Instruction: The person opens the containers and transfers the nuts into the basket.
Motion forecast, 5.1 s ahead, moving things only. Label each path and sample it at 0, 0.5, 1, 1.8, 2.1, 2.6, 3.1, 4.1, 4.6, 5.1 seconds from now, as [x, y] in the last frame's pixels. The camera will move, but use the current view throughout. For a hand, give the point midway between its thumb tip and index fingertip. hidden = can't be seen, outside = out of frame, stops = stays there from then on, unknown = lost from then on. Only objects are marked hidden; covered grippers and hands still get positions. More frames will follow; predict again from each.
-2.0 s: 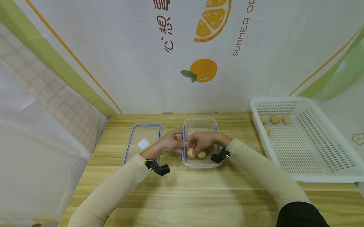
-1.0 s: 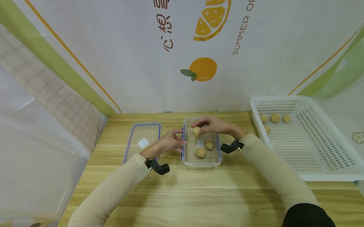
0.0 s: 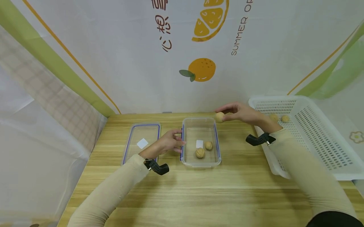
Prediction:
walnut: [220, 117] [244, 111] [261, 110] [277, 120] [278, 125] [277, 130] stops
right hand: [216, 116] [240, 109] [259, 109] [275, 119] [275, 124] [274, 129] [275, 129] [281, 119] [278, 114] [265, 113]

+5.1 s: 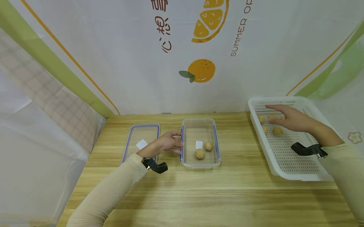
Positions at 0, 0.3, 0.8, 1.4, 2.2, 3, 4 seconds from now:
right hand: [265, 114] [256, 113] [237, 115] [220, 119] [201, 128] [195, 145] [195, 157]

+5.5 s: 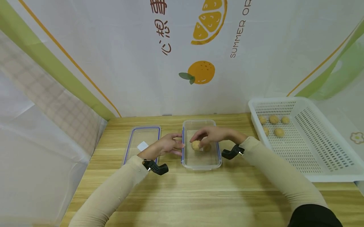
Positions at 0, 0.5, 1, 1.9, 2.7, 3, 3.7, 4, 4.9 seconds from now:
walnut: [196, 145] [197, 136] [201, 128] [230, 116] [258, 113] [270, 114] [287, 119] [289, 122] [292, 132]
right hand: [192, 144] [193, 135] [199, 127] [226, 115] [256, 111] [268, 112] [284, 118] [285, 121] [290, 131]

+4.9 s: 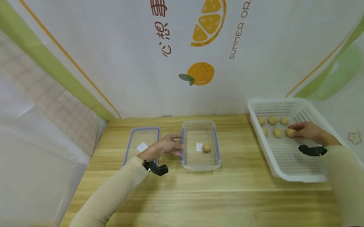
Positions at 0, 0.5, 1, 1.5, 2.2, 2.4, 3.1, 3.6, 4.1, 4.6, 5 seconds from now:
right hand: [289, 131] [289, 131] [290, 126] [293, 117] [278, 111] [271, 110] [247, 109] [230, 111] [216, 117] [206, 127] [201, 134]

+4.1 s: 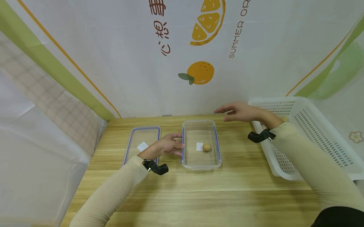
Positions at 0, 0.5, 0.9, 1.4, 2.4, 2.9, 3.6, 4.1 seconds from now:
walnut: [207, 148] [207, 148] [207, 148] [207, 148] [205, 147] [201, 141] [199, 133] [205, 127]
right hand: [216, 116] [206, 126] [201, 134] [201, 146] [203, 148] [197, 143] [195, 135] [200, 128]

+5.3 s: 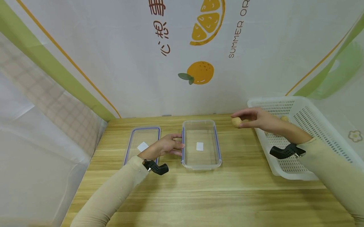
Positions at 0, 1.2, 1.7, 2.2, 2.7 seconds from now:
walnut: [237, 122] [275, 131] [274, 140] [271, 146] [271, 145]
right hand: [232, 122] [273, 130] [272, 140] [268, 146] [266, 146]

